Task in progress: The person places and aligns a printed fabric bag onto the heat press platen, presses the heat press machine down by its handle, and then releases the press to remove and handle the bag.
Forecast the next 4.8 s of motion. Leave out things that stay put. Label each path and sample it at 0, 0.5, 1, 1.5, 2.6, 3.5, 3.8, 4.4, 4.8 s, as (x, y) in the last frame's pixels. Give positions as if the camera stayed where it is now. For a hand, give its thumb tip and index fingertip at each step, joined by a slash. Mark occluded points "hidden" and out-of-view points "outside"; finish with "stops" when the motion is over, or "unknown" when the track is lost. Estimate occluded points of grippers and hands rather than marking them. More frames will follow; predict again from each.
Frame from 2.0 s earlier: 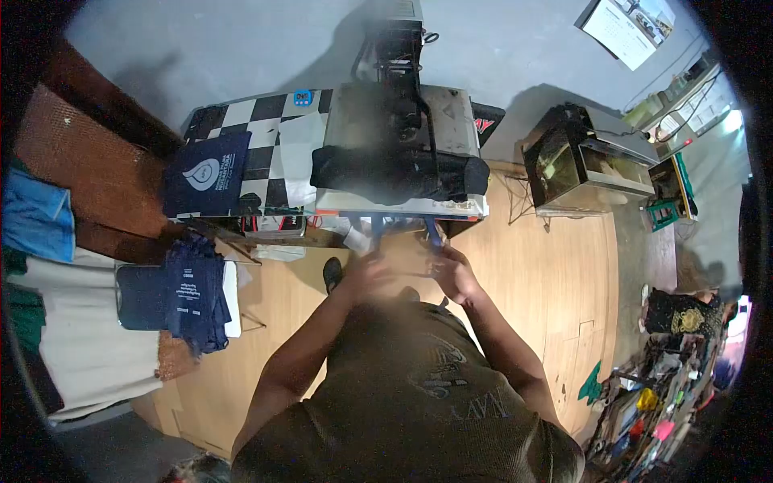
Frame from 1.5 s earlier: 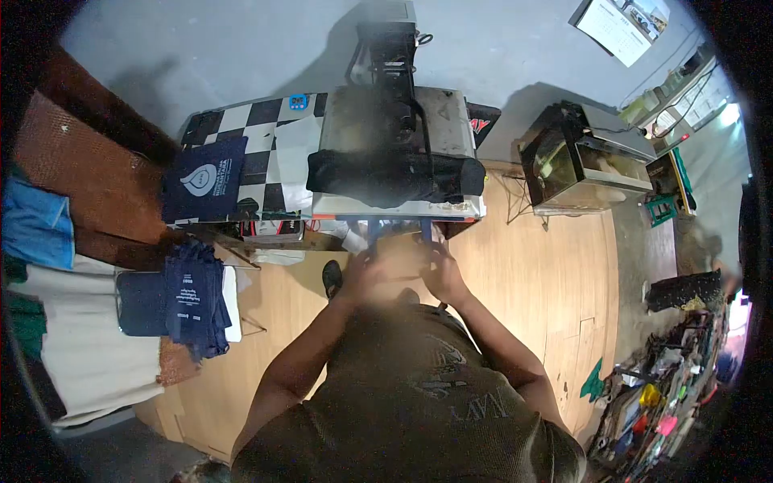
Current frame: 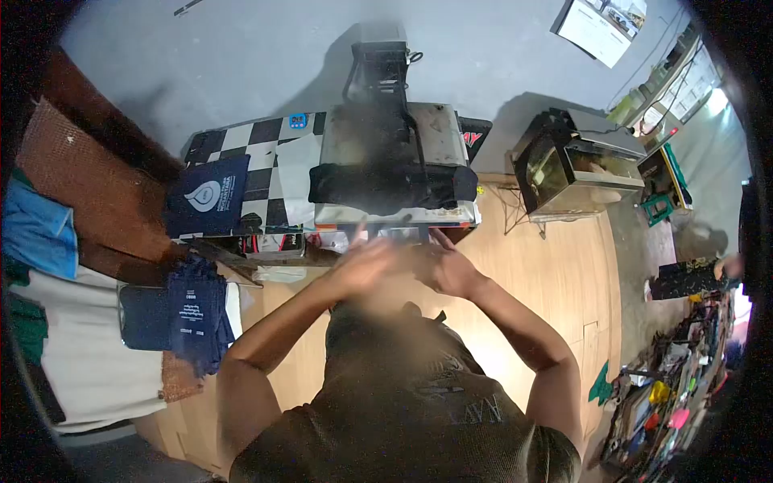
heat press lever with black wrapped grip: (391, 184) (391, 184) (391, 184) (391, 184) (391, 184) (395, 148) (395, 148) (399, 109) (402, 106)
navy tote bag with white droplet logo: (397, 234) (396, 235) (396, 235) (395, 230) hidden (385, 218) stops
left hand: (386, 275)/(391, 261) (380, 274)/(381, 267) (395, 275)/(396, 275) (315, 245)/(313, 241) (396, 243)/(389, 182) (396, 117)/(372, 121) (395, 117)/(374, 134) (378, 87)/(373, 80) (378, 82)/(374, 81)
right hand: (420, 276)/(412, 267) (435, 279)/(426, 271) (409, 284)/(407, 273) (422, 280)/(419, 275) (487, 219)/(504, 199) (396, 116)/(416, 125) (394, 116)/(412, 139) (414, 93)/(416, 92) (407, 83)/(413, 85)

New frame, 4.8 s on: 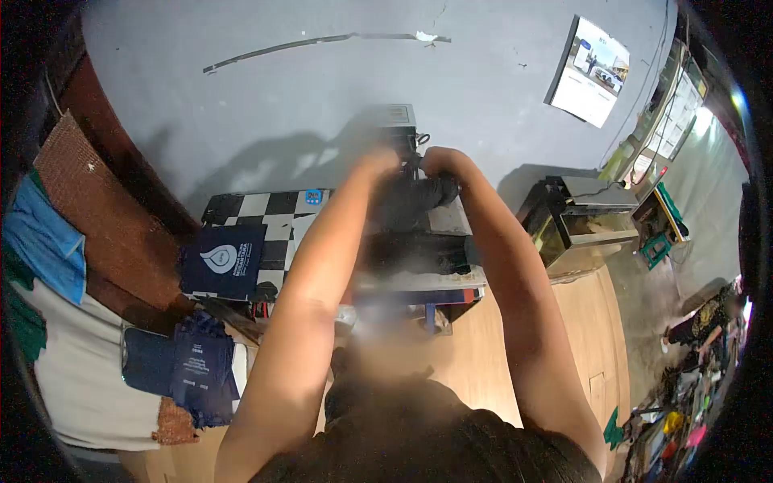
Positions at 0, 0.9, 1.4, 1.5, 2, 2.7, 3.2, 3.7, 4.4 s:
heat press lever with black wrapped grip: (413, 191) (410, 206) (409, 210) (408, 210) (412, 184) (414, 169) (417, 161) (424, 104) (422, 36)
left hand: (394, 172)/(390, 169) (393, 178)/(390, 179) (396, 192)/(392, 201) (397, 196)/(392, 207) (398, 168)/(392, 165) (452, 146)/(421, 143) (426, 168)/(420, 164) (432, 108)/(422, 108) (420, 49)/(415, 50)
right hand: (420, 173)/(425, 174) (436, 196)/(430, 187) (418, 197)/(421, 188) (419, 196)/(421, 186) (417, 166)/(417, 159) (413, 164)/(406, 159) (410, 95)/(408, 103) (424, 75)/(426, 94) (428, 17)/(426, 33)

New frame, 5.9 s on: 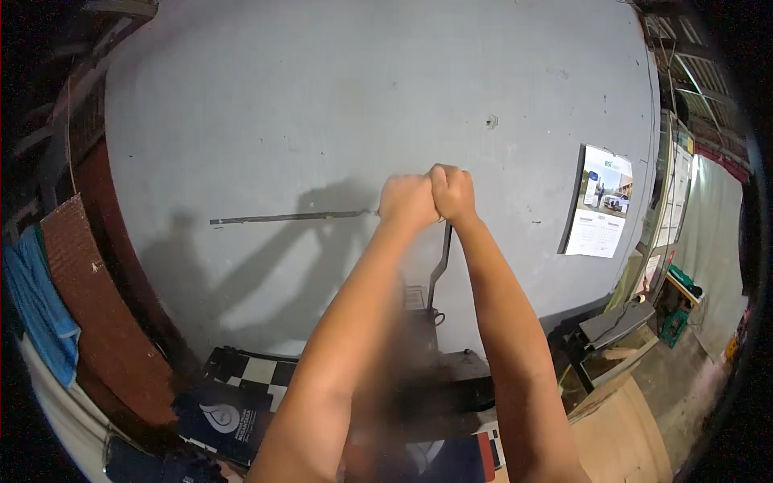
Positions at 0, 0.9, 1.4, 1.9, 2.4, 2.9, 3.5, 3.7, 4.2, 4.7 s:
heat press lever with black wrapped grip: (426, 196) (412, 190) (418, 192) (456, 331) hidden hidden hidden hidden hidden hidden
left hand: (429, 200)/(424, 200) (422, 193)/(420, 189) (432, 200)/(421, 183) (622, 377)/(644, 358) outside outside outside outside outside outside
right hand: (437, 168)/(433, 181) (433, 165)/(430, 175) (483, 330)/(489, 277) outside unknown

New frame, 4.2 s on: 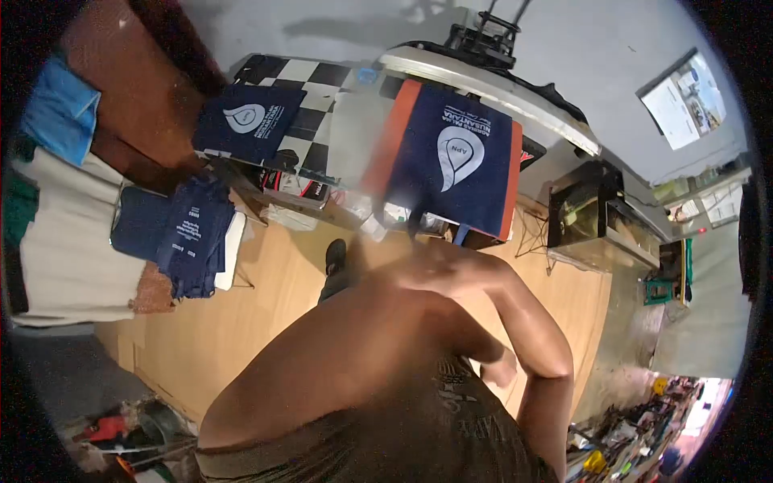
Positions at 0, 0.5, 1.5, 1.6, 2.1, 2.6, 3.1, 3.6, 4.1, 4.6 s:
left hand: (475, 287)/(484, 277) (500, 312)/(511, 302) (378, 243)/(390, 234) (367, 233)/(378, 224) (211, 129)/(214, 122) (394, 194)/(397, 186) (471, 291)/(477, 282) (435, 296)/(433, 288) (449, 240)/(451, 254) (495, 352)/(531, 321)
right hand: (404, 283)/(377, 288) (346, 355)/(316, 342) (182, 258)/(177, 227) (218, 235)/(187, 202) (358, 233)/(374, 204) (478, 187)/(478, 179) (344, 250)/(365, 218) (402, 297)/(396, 263) (395, 280)/(396, 278) (417, 148)/(406, 154)

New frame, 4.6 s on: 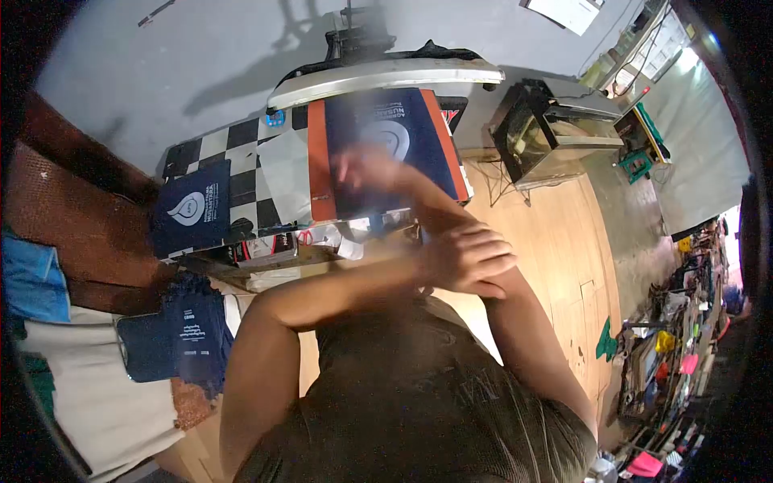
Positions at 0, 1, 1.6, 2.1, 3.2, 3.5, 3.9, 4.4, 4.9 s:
navy tote bag with white droplet logo: (386, 147) (386, 147) (386, 154) (386, 151) (392, 155) (394, 159) (394, 159) (391, 165) (392, 155)
left hand: (498, 303)/(516, 259) (432, 200)/(438, 184) (360, 215)/(361, 208) (359, 212)/(358, 209) (388, 184)/(388, 176) (302, 192)/(300, 185) (248, 215)/(244, 214) (339, 252)/(340, 248) (390, 237)/(383, 232)
right hand: (340, 162)/(334, 172) (430, 129)/(424, 136) (432, 217)/(433, 209) (426, 220)/(425, 221) (419, 168)/(397, 168) (475, 166)/(462, 160) (442, 246)/(429, 227) (431, 247)/(423, 238) (441, 187)/(426, 174)

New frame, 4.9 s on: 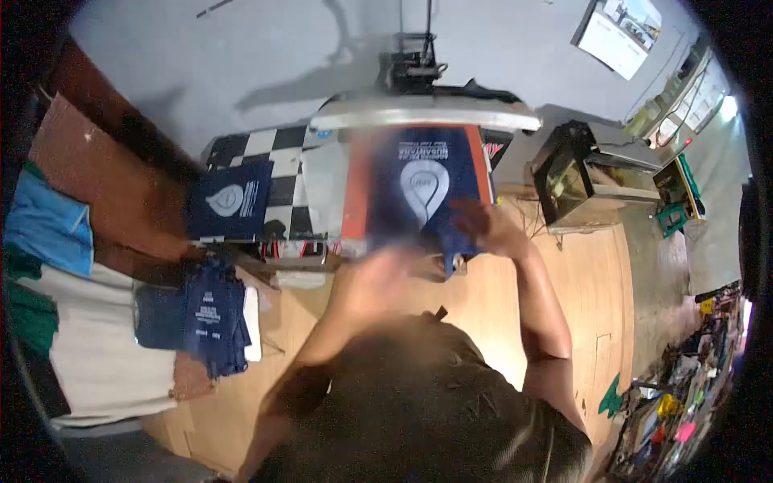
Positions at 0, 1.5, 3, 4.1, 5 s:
navy tote bag with white droplet logo: (423, 190) (430, 183) (428, 183) (431, 198) (447, 218)
left hand: (404, 271)/(399, 265) (416, 229)/(420, 221) (419, 201)/(407, 178) (432, 263)/(430, 262) (442, 194)/(440, 183)
right hand: (465, 228)/(453, 213) (440, 222)/(440, 215) (434, 209)/(448, 180) (491, 249)/(489, 255) (515, 289)/(527, 284)

